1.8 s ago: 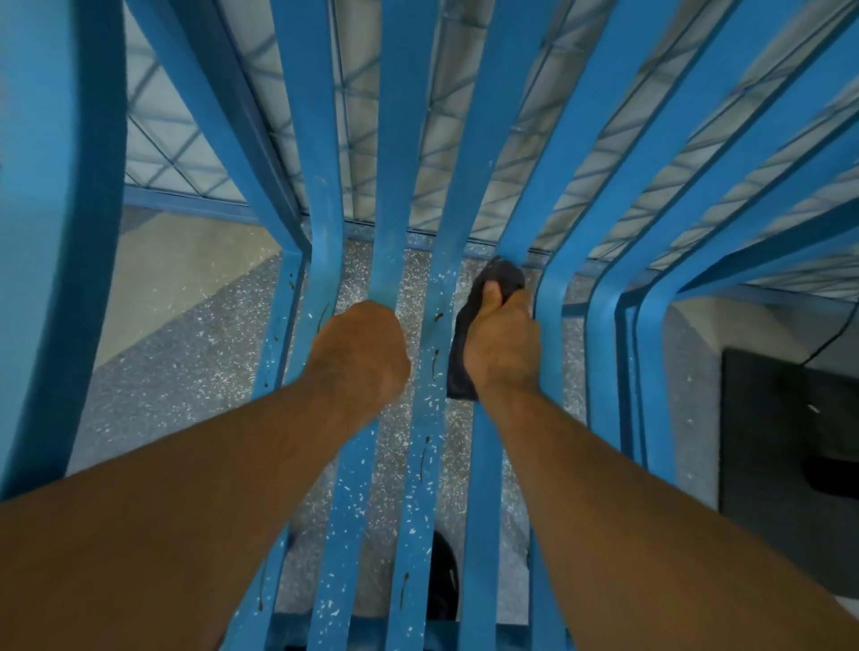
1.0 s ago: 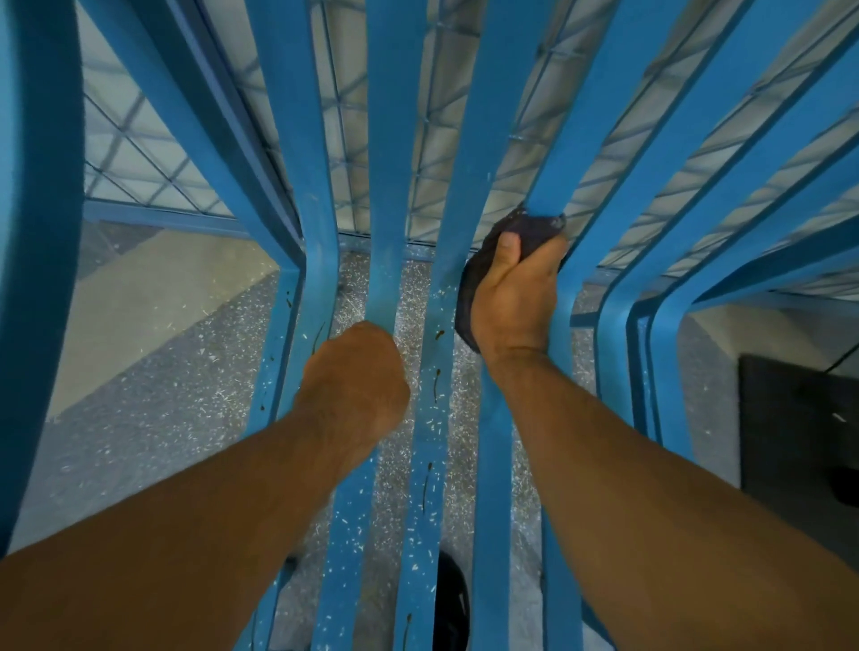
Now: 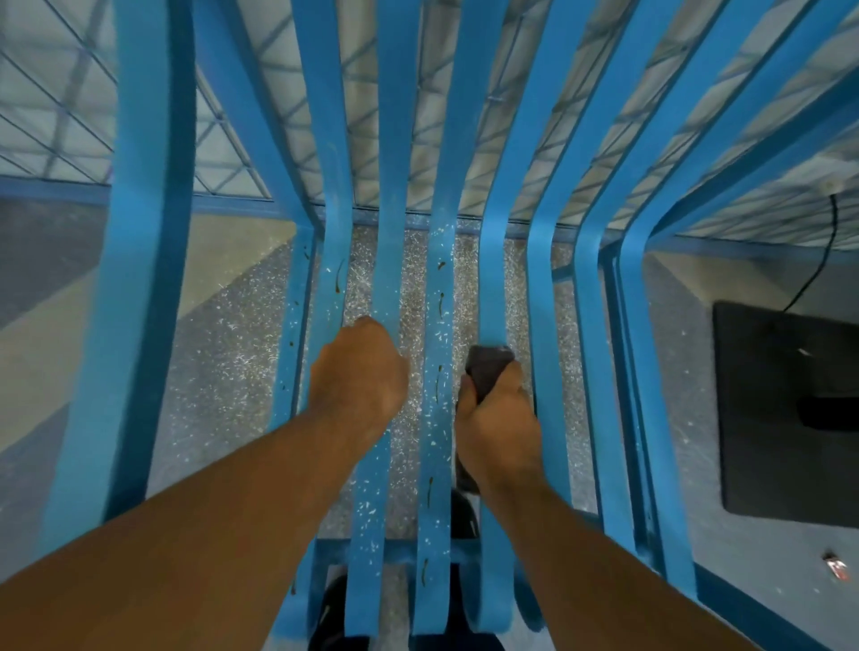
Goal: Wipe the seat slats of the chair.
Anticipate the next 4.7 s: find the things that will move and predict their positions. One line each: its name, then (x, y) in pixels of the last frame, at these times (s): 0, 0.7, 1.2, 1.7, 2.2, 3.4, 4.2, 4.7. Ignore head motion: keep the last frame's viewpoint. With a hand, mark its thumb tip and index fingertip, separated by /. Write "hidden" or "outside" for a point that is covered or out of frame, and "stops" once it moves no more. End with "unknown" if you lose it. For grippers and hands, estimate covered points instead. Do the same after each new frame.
dark cleaning cloth: (485, 378) (487, 451) (481, 517) (481, 605) outside outside outside outside
left hand: (401, 349)/(380, 347) (400, 394)/(350, 344) (383, 523)/(362, 453) (371, 619)/(350, 560) outside outside outside outside
right hand: (467, 375)/(500, 363) (466, 461)/(510, 430) (456, 557)/(532, 483) (494, 640)/(503, 574) outside outside outside outside

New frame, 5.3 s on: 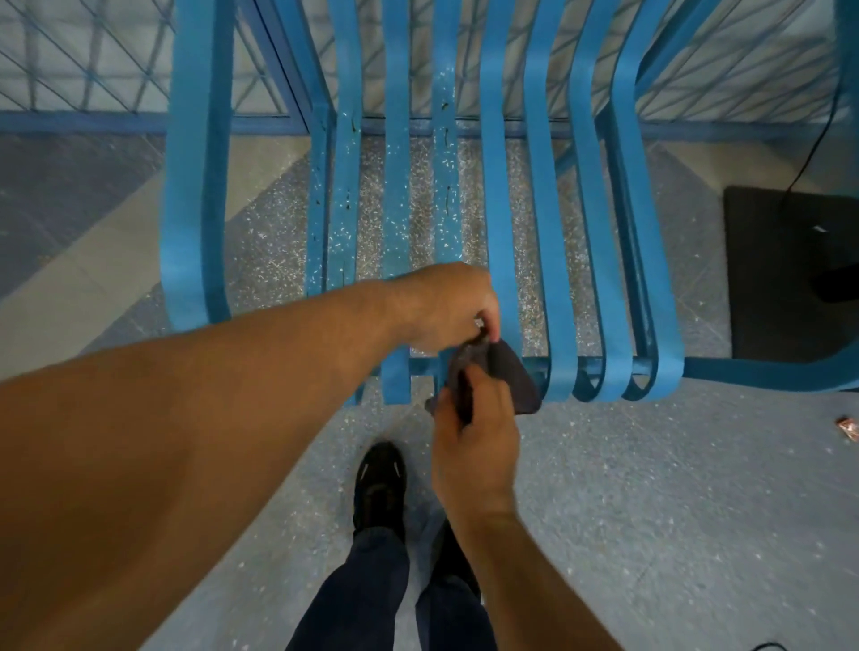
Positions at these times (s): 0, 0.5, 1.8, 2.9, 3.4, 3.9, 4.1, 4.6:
dark cleaning cloth: (489, 373) (457, 366) (440, 298) (455, 212) (459, 210) (458, 187) (457, 166) (454, 118)
left hand: (478, 327)/(501, 340) (456, 313)/(478, 324) (374, 227)/(365, 215) (472, 216)/(422, 202) (471, 209)/(442, 236) (469, 186)/(440, 211) (467, 174)/(427, 177) (462, 116)/(435, 140)
right hand: (442, 388)/(449, 364) (433, 379)/(470, 351) (425, 283)/(455, 309) (569, 202)/(603, 176) (572, 198)/(606, 174) (562, 205)/(585, 172) (559, 204)/(583, 176) (535, 150)/(566, 123)

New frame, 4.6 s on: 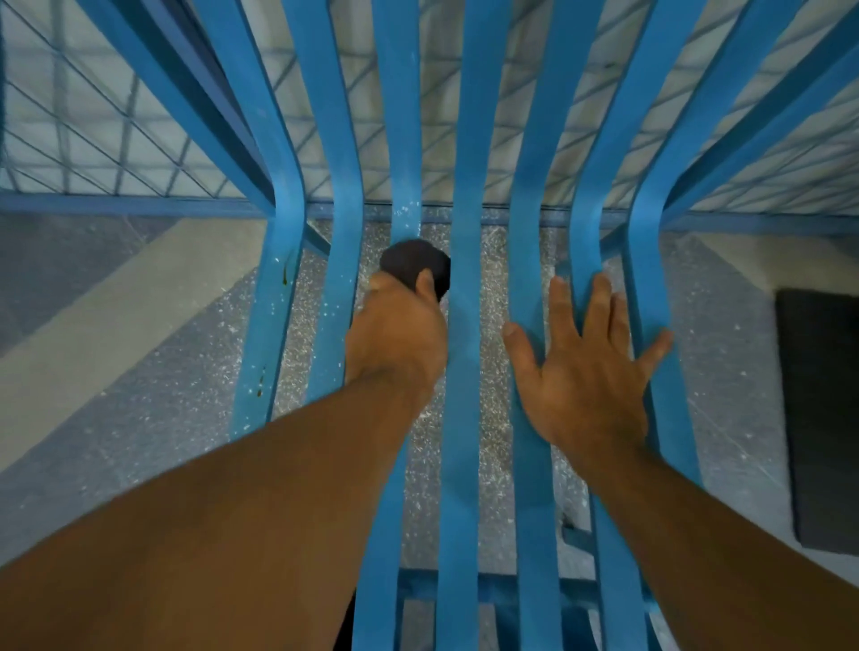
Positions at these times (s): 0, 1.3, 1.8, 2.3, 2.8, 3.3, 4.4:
dark cleaning cloth: (415, 264) (413, 323) (417, 238) (418, 190) (410, 54) (413, 150) (414, 277)
left hand: (423, 267)/(392, 286) (423, 332)/(394, 340) (430, 251)/(390, 241) (430, 190)/(401, 213) (424, 51)/(379, 55) (407, 140)/(403, 163) (423, 285)/(399, 290)

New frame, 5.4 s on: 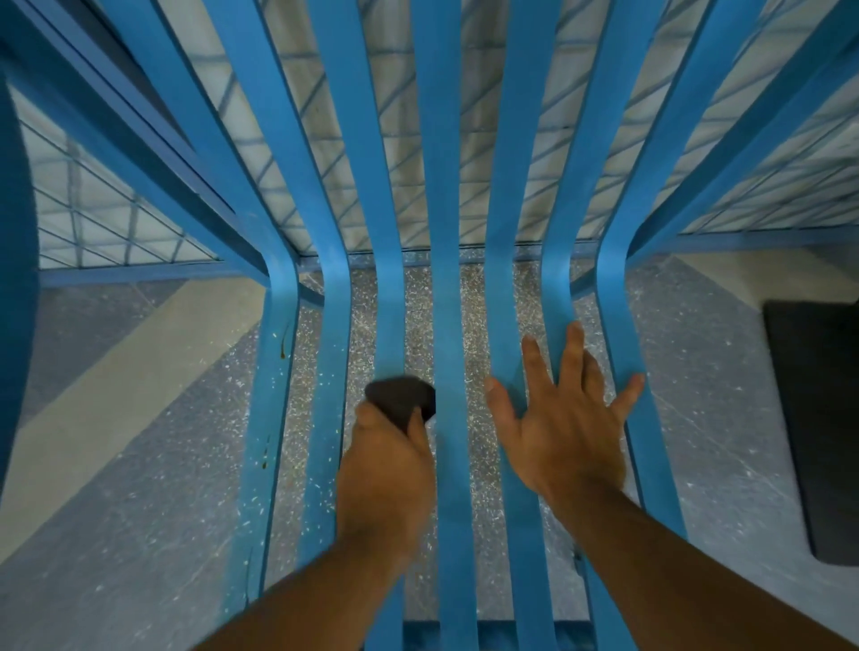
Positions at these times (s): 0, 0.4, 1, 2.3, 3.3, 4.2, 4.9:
dark cleaning cloth: (401, 400) (398, 228) (400, 360) outside outside (354, 586) (352, 438)
left hand: (413, 407)/(391, 410) (410, 224)/(379, 238) (411, 371)/(390, 380) outside/(372, 630) outside/(300, 647) (352, 549)/(285, 495) (351, 422)/(320, 441)
right hand: (495, 377)/(532, 337) (493, 379)/(531, 341) (493, 378)/(533, 339) outside outside (464, 458)/(497, 411) (466, 454)/(492, 398)

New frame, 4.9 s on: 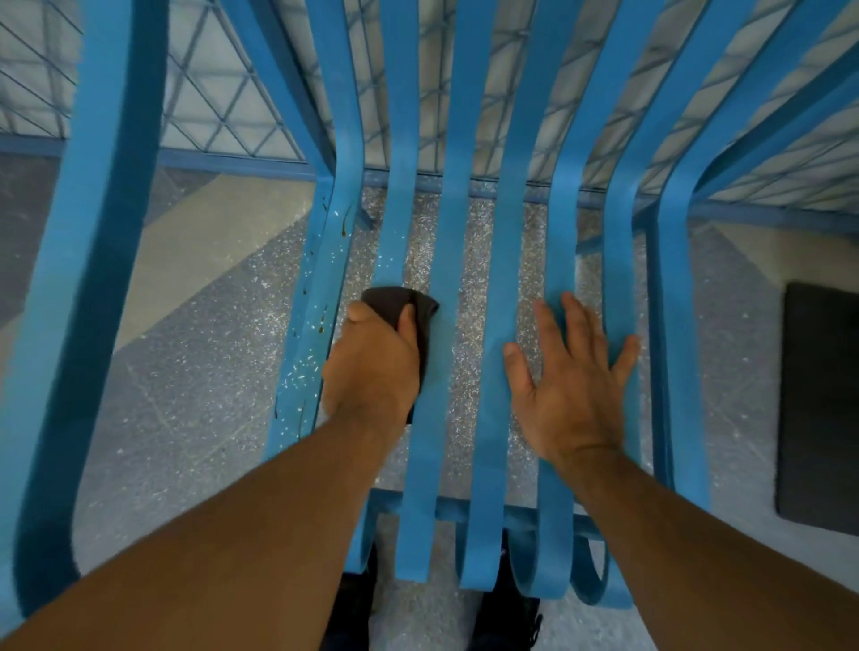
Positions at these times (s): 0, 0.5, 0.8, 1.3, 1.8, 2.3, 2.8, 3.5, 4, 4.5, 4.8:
dark cleaning cloth: (403, 319) (397, 336) (402, 288) (409, 229) (414, 203) (413, 79) (418, 16) (413, 192) (418, 168) (417, 160) (401, 263)
left hand: (407, 302)/(371, 319) (402, 313)/(370, 347) (413, 287)/(364, 261) (417, 220)/(386, 229) (413, 179)/(390, 213) (419, 56)/(379, 61) outside (424, 184)/(389, 197) (430, 143)/(402, 173) (430, 144)/(396, 158) (416, 258)/(390, 270)
right hand: (514, 344)/(542, 301) (502, 349)/(538, 300) (500, 344)/(541, 292) (496, 262)/(553, 225) stops

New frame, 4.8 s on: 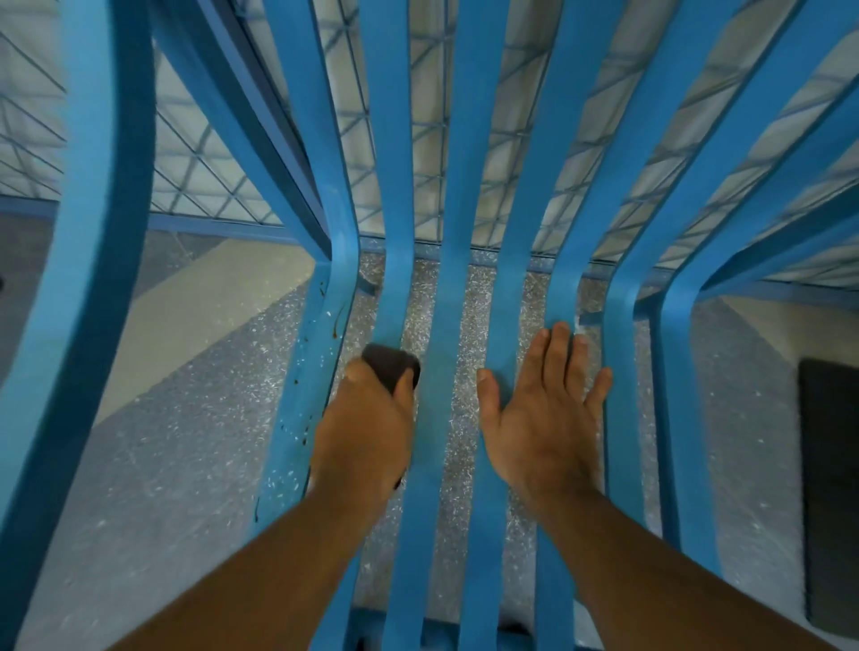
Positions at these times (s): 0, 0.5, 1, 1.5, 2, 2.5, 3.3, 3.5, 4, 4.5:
dark cleaning cloth: (392, 369) (383, 415) (337, 640) outside outside (328, 572) (342, 505) (333, 536) (341, 511) (326, 542)
left hand: (408, 365)/(380, 375) (396, 422)/(352, 402) outside/(329, 605) outside outside (297, 516)/(247, 475) (317, 445)/(284, 470) (318, 486)/(274, 457) (313, 450)/(283, 473) (318, 486)/(284, 499)
right hand: (490, 370)/(548, 332) (497, 375)/(530, 343) outside/(350, 602) outside outside (419, 458)/(457, 401) (428, 426)/(502, 379) (427, 426)/(499, 377) (426, 431)/(478, 382) (425, 428)/(479, 384)

